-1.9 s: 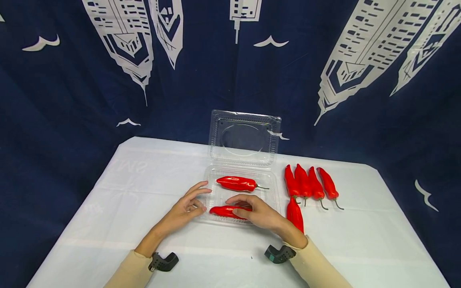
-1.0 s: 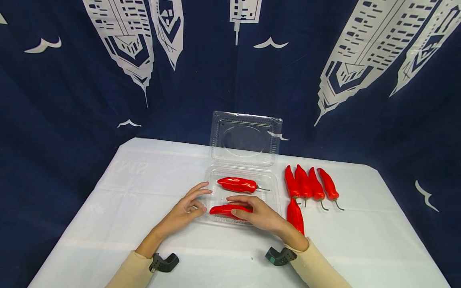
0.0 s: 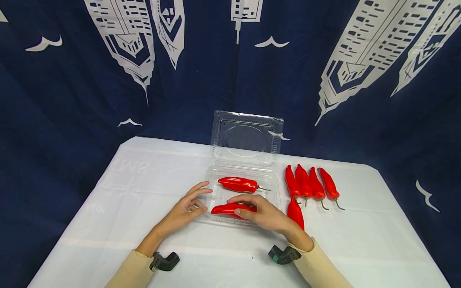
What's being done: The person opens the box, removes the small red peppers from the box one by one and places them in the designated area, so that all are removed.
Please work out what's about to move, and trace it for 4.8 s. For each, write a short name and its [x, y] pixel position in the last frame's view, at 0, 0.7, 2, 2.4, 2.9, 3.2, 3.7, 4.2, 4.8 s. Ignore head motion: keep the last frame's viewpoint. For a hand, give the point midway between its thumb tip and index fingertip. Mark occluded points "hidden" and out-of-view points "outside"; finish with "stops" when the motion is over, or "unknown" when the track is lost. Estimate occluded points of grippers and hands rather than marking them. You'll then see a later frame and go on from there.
red pepper: [233, 210] [238, 206] [261, 199] [271, 202] [284, 207] [296, 210] [308, 217] [318, 219] [316, 223]
right hand: [237, 208] [241, 204] [261, 194] [270, 196] [283, 198] [294, 197] [303, 202] [313, 201] [311, 207]

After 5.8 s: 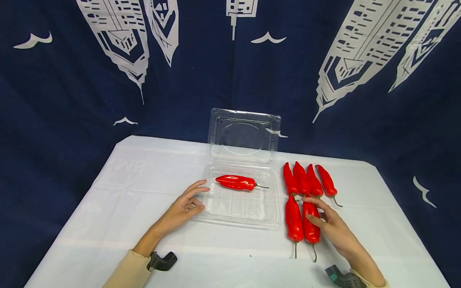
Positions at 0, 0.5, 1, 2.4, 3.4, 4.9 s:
red pepper: [311, 222] [312, 222] [312, 222] [310, 223] [302, 231] [302, 231]
right hand: [307, 207] [308, 209] [309, 209] [309, 211] [312, 208] [288, 192]

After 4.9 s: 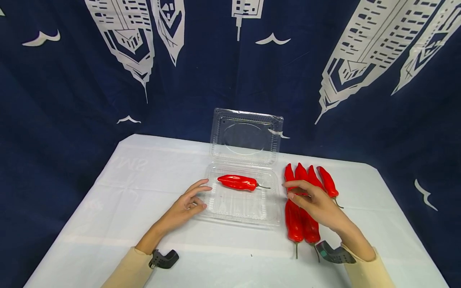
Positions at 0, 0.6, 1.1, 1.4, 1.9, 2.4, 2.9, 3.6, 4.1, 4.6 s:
red pepper: [238, 182] [238, 182] [238, 182] [236, 182] [236, 183] [235, 188] [236, 191] [236, 193] [237, 191] [242, 185]
right hand: [290, 193] [270, 181] [250, 180] [242, 182] [238, 185] [238, 188] [238, 194] [238, 198] [239, 196] [243, 189]

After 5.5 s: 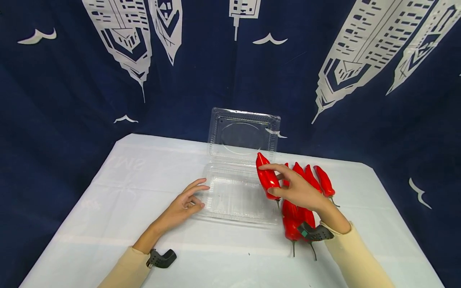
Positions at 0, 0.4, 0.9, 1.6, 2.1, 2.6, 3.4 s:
red pepper: [268, 177] [287, 181] [310, 194] [327, 208] [330, 213] [327, 219] hidden
right hand: [270, 181] [289, 184] [311, 194] [327, 205] [329, 208] [326, 214] unknown

